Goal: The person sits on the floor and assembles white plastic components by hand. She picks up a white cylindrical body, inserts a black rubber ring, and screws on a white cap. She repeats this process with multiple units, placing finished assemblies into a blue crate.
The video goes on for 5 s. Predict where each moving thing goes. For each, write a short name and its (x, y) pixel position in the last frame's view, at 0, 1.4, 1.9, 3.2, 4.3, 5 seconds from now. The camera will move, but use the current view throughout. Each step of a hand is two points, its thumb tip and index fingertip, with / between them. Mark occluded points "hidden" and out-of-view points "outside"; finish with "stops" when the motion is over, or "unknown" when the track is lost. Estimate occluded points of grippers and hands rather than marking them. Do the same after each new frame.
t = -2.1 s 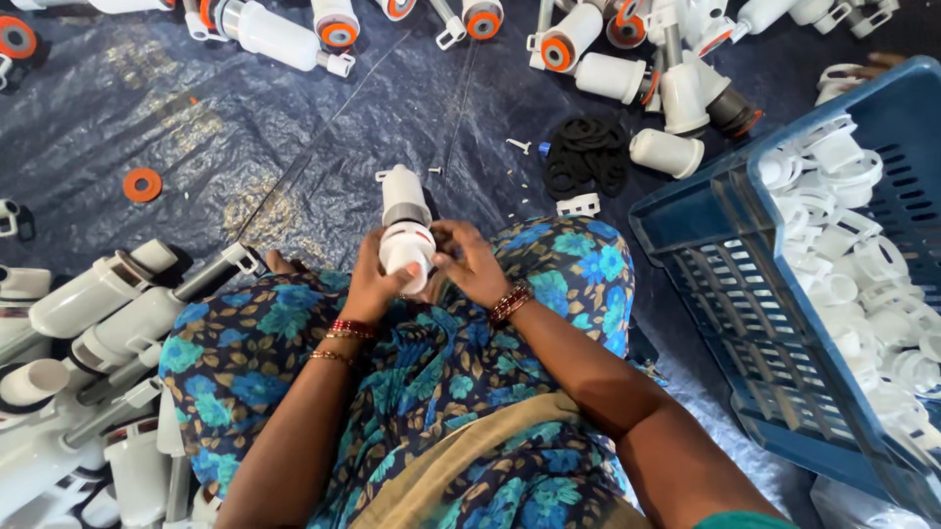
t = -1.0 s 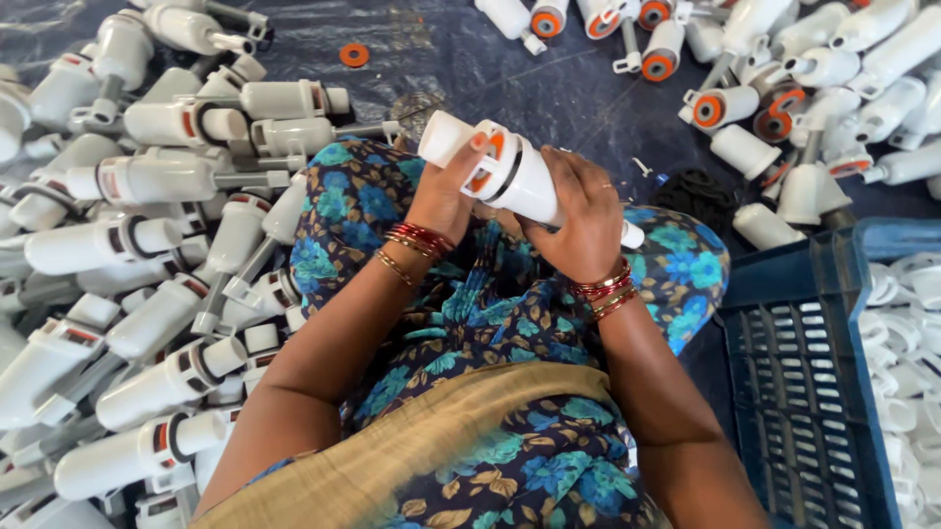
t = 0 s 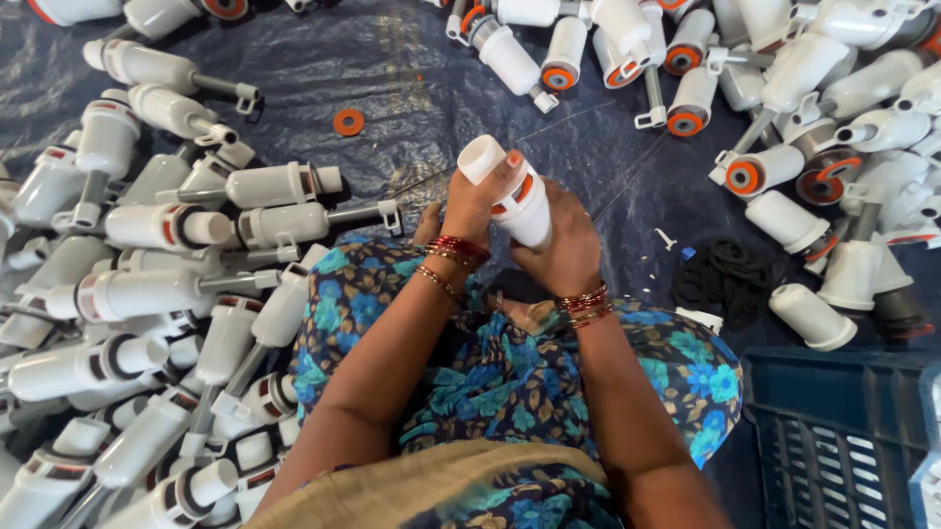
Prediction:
white cylindrical valve body with grey stem: (525, 216) (550, 237) (547, 238) (538, 245) (535, 231) (532, 239)
white slotted screw cap: (494, 170) (509, 205) (507, 203) stops
left hand: (514, 158)/(510, 157) (529, 213)/(529, 194) (529, 214)/(526, 194) (531, 223)/(528, 194) (528, 206)/(515, 183) (528, 229)/(520, 197)
right hand: (513, 243)/(539, 177) (519, 263)/(537, 200) (518, 258)/(538, 195) (508, 272)/(522, 203) (499, 250)/(523, 195) (508, 276)/(517, 204)

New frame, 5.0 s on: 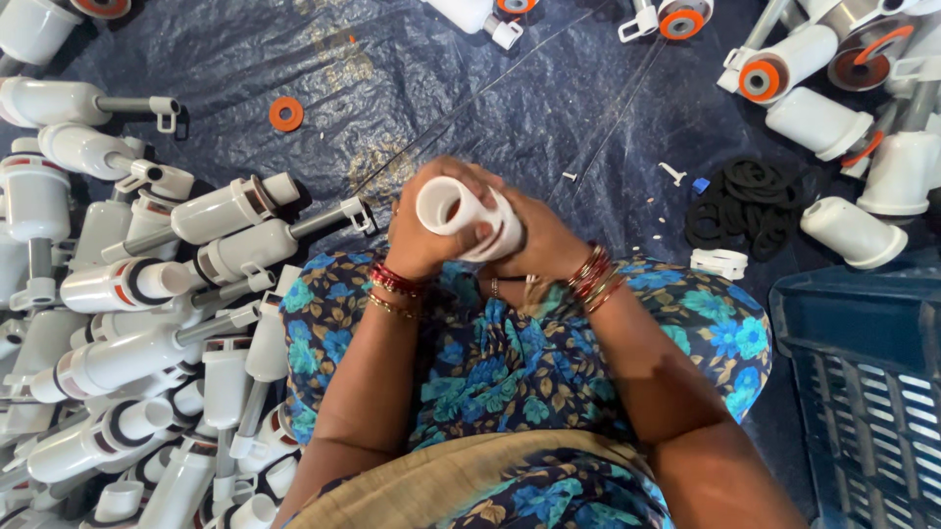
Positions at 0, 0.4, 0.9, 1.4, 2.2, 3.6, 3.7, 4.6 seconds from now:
white cylindrical valve body with grey stem: (501, 232) (495, 226) (497, 223) (510, 249) (503, 233) (550, 205) (544, 203) (551, 203)
white slotted screw cap: (456, 210) (450, 196) (456, 192) (472, 218) (462, 206) (548, 186) (544, 186) (555, 178)
black rubber ring: hidden hidden hidden hidden hidden (716, 163) (681, 158) (552, 205)
left hand: (491, 230)/(475, 193) (482, 198)/(460, 163) (477, 188)/(454, 162) (499, 244)/(498, 210) (500, 219)/(483, 192) (572, 213)/(551, 159) (567, 218)/(546, 159) (532, 183)/(548, 149)
right hand: (484, 274)/(480, 187) (468, 265)/(478, 185) (461, 235)/(507, 167) (482, 286)/(465, 217) (465, 253)/(486, 176) (727, 143)/(725, 153) (683, 157)/(687, 133) (569, 197)/(557, 152)

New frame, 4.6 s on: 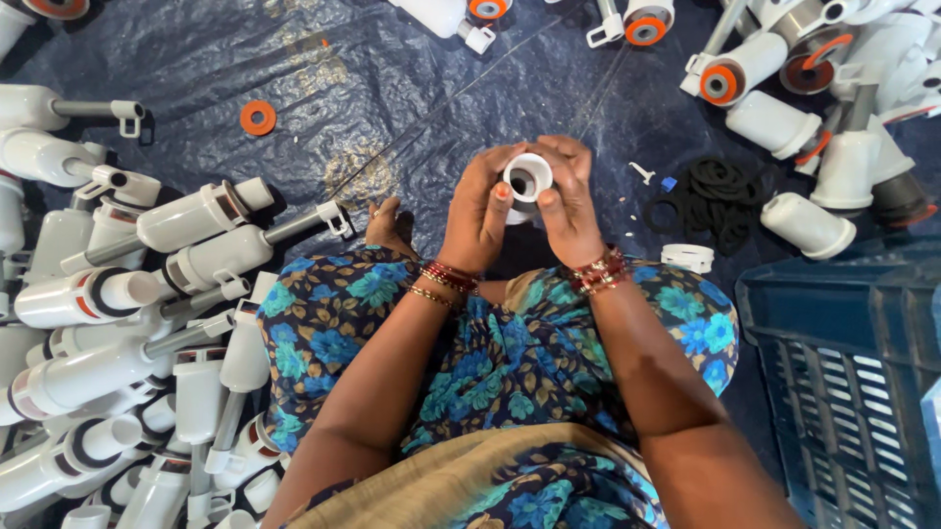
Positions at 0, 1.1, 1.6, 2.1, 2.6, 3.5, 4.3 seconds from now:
white cylindrical valve body with grey stem: (523, 203) (201, 273) stops
white slotted screw cap: (526, 178) (204, 209) stops
black rubber ring: (525, 204) (205, 219) stops
white valve body with orange seal: (744, 68) (744, 68) (735, 101) (569, 188) (543, 179) (520, 166) (524, 161)
white flanged valve body with grey stem: (772, 125) (772, 125) (794, 149) (785, 129) stops
left hand: (505, 184)/(518, 150) (405, 160)/(350, 137) (487, 186)/(478, 162) (549, 228)/(544, 177) (506, 189)/(480, 181) (465, 186)/(447, 184) (481, 184)/(458, 182)
right hand: (540, 197)/(527, 154) (668, 103)/(709, 58) (748, 93)/(767, 96) (600, 204)/(616, 157) (611, 208)/(655, 171) (890, 333)/(933, 302) (921, 318)/outside

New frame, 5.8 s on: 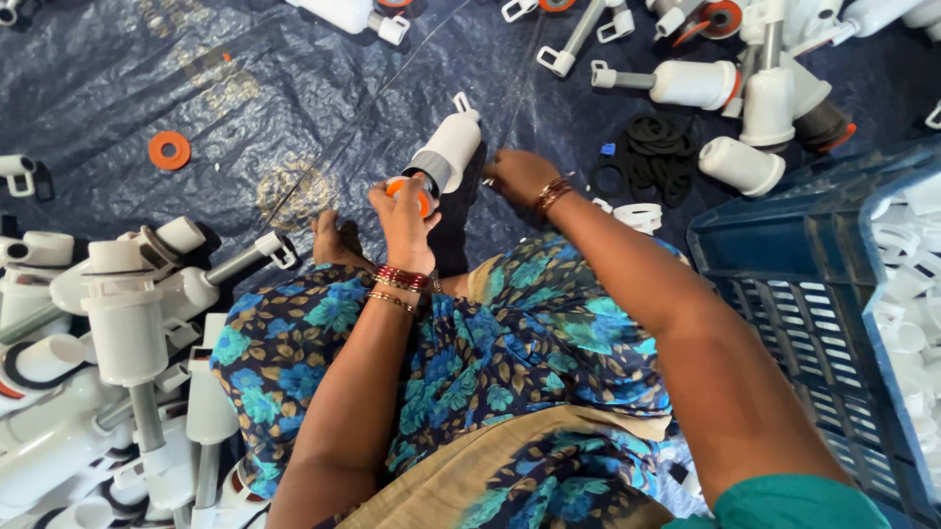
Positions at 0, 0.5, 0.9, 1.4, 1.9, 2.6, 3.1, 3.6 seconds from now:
white valve body with orange seal: (447, 151) (447, 150) (447, 151) (448, 150) (442, 151) hidden hidden (437, 131)
small white T-shaped pin: (488, 181) (581, 132) (596, 137) (615, 100) (706, 204) hidden hidden hidden
small blue plastic piece: (607, 148) (606, 138) (605, 128) (603, 115) (656, 343) outside hidden hidden
right hand: (495, 180)/(489, 175) (572, 138)/(577, 130) (590, 143)/(595, 131) (644, 69)/(605, 93) (683, 206)/(686, 191) outside outside (697, 327)/(707, 324)

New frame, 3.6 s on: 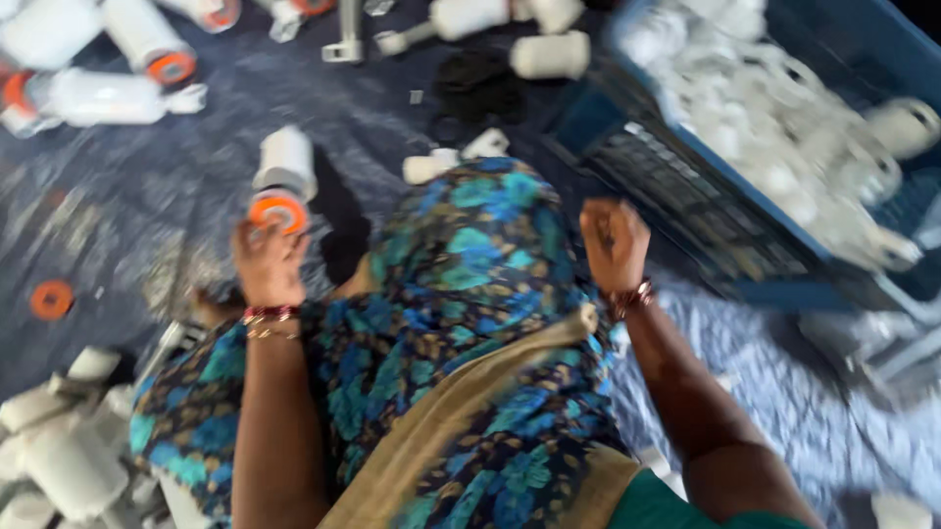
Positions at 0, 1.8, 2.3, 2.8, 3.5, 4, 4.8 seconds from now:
white valve body with orange seal: (285, 166) hidden (283, 173) (276, 186) (242, 170) (269, 164) (268, 164)
white slotted screw cap: (429, 166) (429, 166) (429, 166) (425, 168) (293, 188) (328, 199) (323, 222)
right hand: (584, 215)/(589, 208) outside (537, 218)/(540, 207) (432, 171)/(428, 142) (302, 223)/(287, 171) (339, 177)/(325, 161) (327, 211)/(321, 186)

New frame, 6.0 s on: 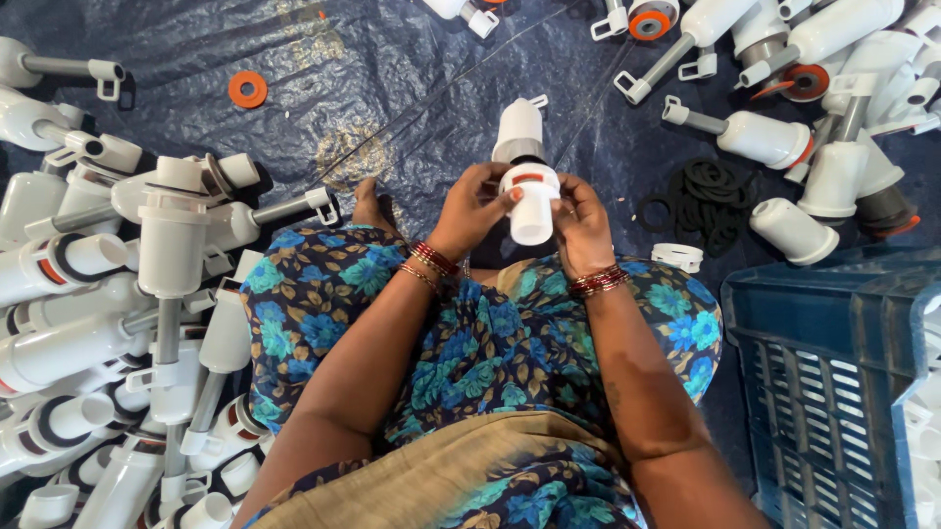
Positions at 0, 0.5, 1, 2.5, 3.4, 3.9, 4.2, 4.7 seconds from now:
white valve body with orange seal: (519, 132) (517, 130) (513, 130) (496, 176) (493, 205) (480, 206) (483, 202) (476, 195)
white slotted screw cap: (531, 203) (531, 192) (512, 187) (434, 140) (442, 158) (427, 156) (434, 148) (427, 155)
left hand: (521, 193)/(514, 170) (514, 185)/(509, 161) (537, 222)/(496, 153) (444, 130)/(453, 128) (468, 177)/(478, 141) (447, 158)/(444, 142) (451, 164)/(441, 127) (455, 159)/(439, 130)
right hand: (546, 203)/(548, 179) (539, 208)/(540, 185) (535, 208)/(539, 179) (504, 213)/(507, 140) (477, 238)/(481, 157) (460, 245)/(470, 165) (462, 244)/(470, 168) (459, 235)/(475, 154)

